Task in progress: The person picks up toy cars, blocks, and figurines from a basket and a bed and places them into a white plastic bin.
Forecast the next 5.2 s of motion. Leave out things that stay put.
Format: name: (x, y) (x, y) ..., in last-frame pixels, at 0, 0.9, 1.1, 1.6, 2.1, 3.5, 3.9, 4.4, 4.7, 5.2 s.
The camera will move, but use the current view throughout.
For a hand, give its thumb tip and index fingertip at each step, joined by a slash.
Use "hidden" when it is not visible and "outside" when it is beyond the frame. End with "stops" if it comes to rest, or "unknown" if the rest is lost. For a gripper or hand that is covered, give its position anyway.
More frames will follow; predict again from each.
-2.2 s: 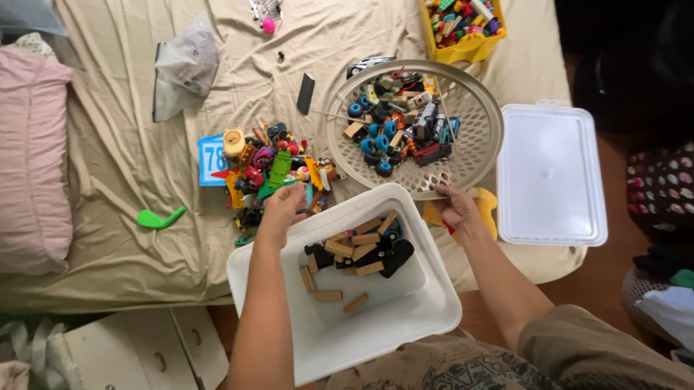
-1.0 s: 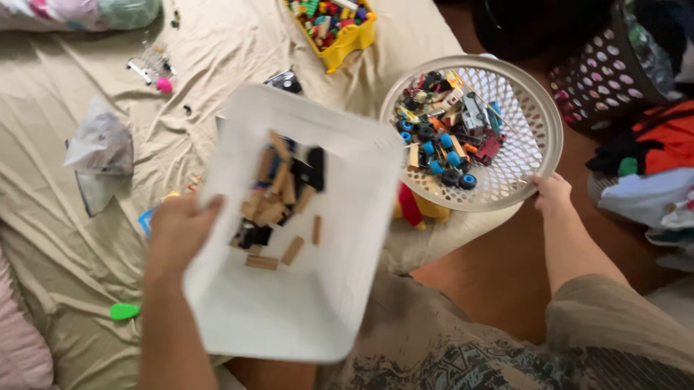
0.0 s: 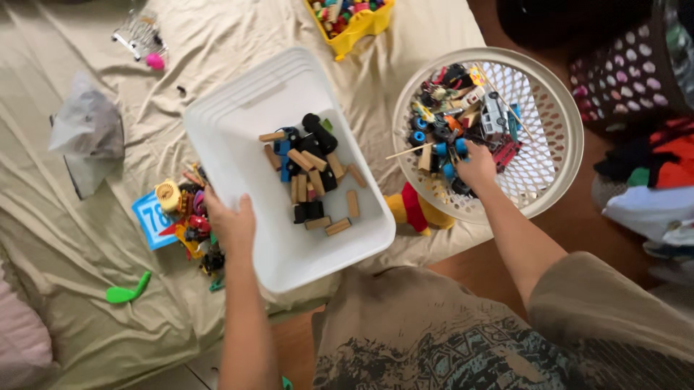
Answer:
white plastic bin: (288, 171) (330, 185) stops
monster truck with blue wheels: (451, 155) (327, 201) (341, 207) (359, 220) stops
left hand: (244, 197)/(209, 185) (335, 201)/(327, 190) (338, 203)/(324, 189) (347, 202)/(344, 197) (353, 185)/(351, 177) (339, 184)/(343, 186) (332, 190)/(334, 189) (333, 184)/(336, 182) (334, 180)/(339, 180) (320, 183)/(323, 183)
right hand: (461, 161)/(466, 142) (354, 251)/(352, 223) (360, 253)/(355, 231) (508, 178)/(507, 171) (468, 160)/(466, 132) (427, 107)/(426, 95) (437, 139)/(454, 126) (439, 134)/(451, 125) (428, 102)/(437, 86) (439, 83)/(434, 68)

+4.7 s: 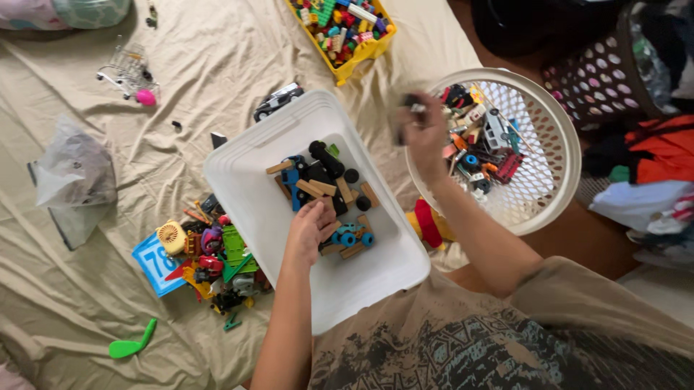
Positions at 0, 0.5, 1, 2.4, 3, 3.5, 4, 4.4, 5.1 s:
left hand: (319, 203)/(325, 201) (305, 206)/(309, 205) (308, 209)/(311, 206) (311, 192)/(332, 189) (311, 215)/(311, 209) (308, 214)/(309, 209) (312, 207)/(314, 202) (315, 205)/(319, 199) (312, 214)/(315, 217)
right hand: (403, 117)/(410, 100) (413, 94)/(406, 80) (432, 139)/(423, 123) (338, 210)/(327, 192) (363, 105)/(363, 87) (420, 139)/(443, 116) (426, 140)/(435, 111) (432, 136)/(457, 105) (348, 198)/(339, 165)

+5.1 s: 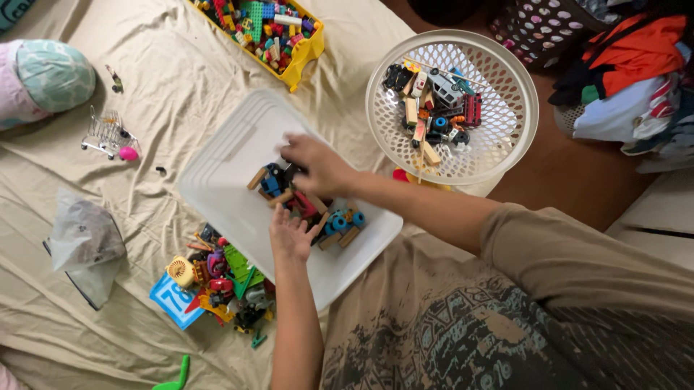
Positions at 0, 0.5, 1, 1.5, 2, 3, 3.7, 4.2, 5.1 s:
silver toy SUV: (444, 88) (428, 84) (404, 70) (259, 216) (269, 188) stops
handful of wooden blocks: (412, 108) (412, 108) (412, 108) (412, 108) (412, 108) (389, 109) (379, 77) (265, 204) (290, 189)
left hand: (278, 205)/(287, 210) (277, 202)/(282, 201) (272, 192)/(280, 187) (262, 205)/(262, 201) (284, 208)/(281, 205) (278, 209)/(280, 208) (282, 191)/(286, 186) (253, 213)/(264, 202) (266, 205)/(272, 200)
right hand: (299, 176)/(281, 147) (430, 105)/(442, 73) (401, 85)/(407, 71) (269, 217)/(257, 186) (322, 100)/(323, 105) (375, 92)/(401, 78) (365, 82)/(374, 72) (275, 218)/(263, 181) (386, 140)/(385, 119)

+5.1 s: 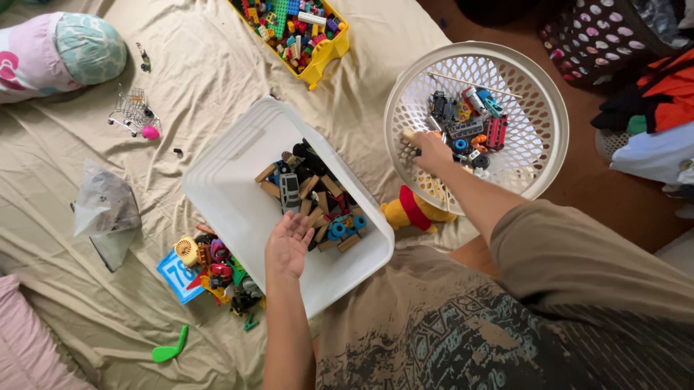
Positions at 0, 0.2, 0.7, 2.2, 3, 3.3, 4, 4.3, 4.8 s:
thin wooden stick: (447, 195) (447, 195) hidden hidden hidden hidden hidden (268, 181) (323, 211)
left hand: (285, 219)/(291, 212) (283, 217)/(289, 210) (313, 205)/(312, 186) (305, 240)/(298, 225) (301, 244)/(294, 232) (302, 243)/(295, 230) (303, 235)/(306, 222) (274, 239)/(280, 226) (302, 234)/(295, 220)
right hand: (416, 160)/(417, 138) (414, 151)/(420, 137) (351, 152)/(348, 134) (375, 203)/(371, 197) (431, 169)/(447, 165) (440, 169)/(452, 166) (378, 147)/(375, 139) (284, 225)/(281, 224) (359, 167)/(356, 158)

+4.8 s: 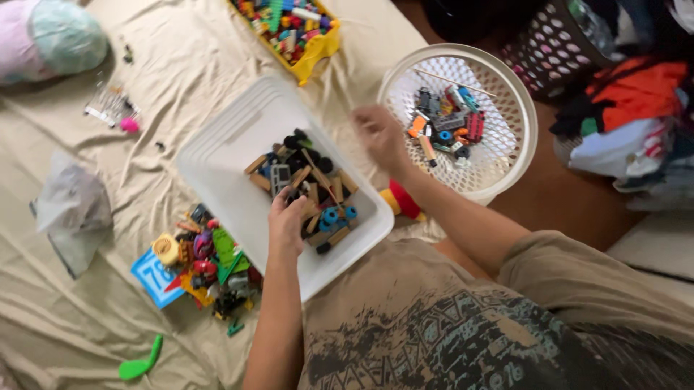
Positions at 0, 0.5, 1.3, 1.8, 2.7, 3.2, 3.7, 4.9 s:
yellow and dark toy vehicles: (450, 120) (450, 120) (450, 120) (450, 120) (436, 145) (440, 146) (343, 138) (318, 193)
left hand: (302, 198)/(293, 188) (297, 203)/(286, 198) (297, 193)/(288, 189) (314, 154)/(308, 144) (296, 198)/(272, 194) (299, 193)/(281, 186) (306, 181)/(314, 177) (295, 196)/(292, 195)
right hand: (359, 126)/(356, 117) (445, 144)/(438, 103) (448, 101)/(446, 94) (383, 80)/(379, 71) (436, 166)/(445, 123) (430, 158)/(448, 138) (362, 158)/(361, 100) (425, 104)/(435, 88)

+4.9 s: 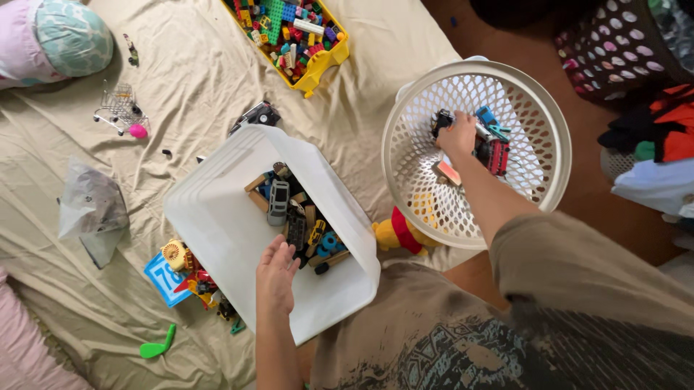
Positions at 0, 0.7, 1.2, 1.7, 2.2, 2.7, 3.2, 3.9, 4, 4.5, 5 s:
red double-decker toy bus: (498, 157) (498, 157) (498, 157) (498, 157) (498, 157) (498, 157) (498, 157) (503, 143) (509, 137) (281, 248) (324, 243)
black toy truck: (442, 122) (434, 125) (309, 217) hidden hidden hidden hidden hidden hidden hidden hidden
light blue toy car: (488, 120) (488, 120) (488, 120) (488, 120) (469, 106) (446, 115) (325, 249) hidden hidden hidden hidden
small orange toy: (496, 173) (496, 173) (496, 173) (496, 173) (496, 173) (496, 173) (496, 173) (496, 173) (496, 173) (496, 173) (475, 154)
left hand: (281, 246)/(282, 238) (286, 239)/(284, 230) (278, 220)/(297, 221) (301, 229)/(298, 224) (297, 239)/(291, 237) (303, 230)/(302, 224) (316, 228)/(323, 229) (329, 246)/(324, 242) (327, 245)/(324, 240) (261, 230)/(291, 223) (289, 249)/(289, 246)
right hand: (441, 131)/(453, 114) (419, 130)/(443, 119) (306, 240)/(296, 206) (457, 104)/(451, 92) (462, 126)/(478, 102) (435, 126)/(454, 113) (406, 167)/(411, 141) (498, 155)/(513, 150) (500, 148)/(508, 143) (404, 177)/(406, 154) (480, 152)/(479, 147)

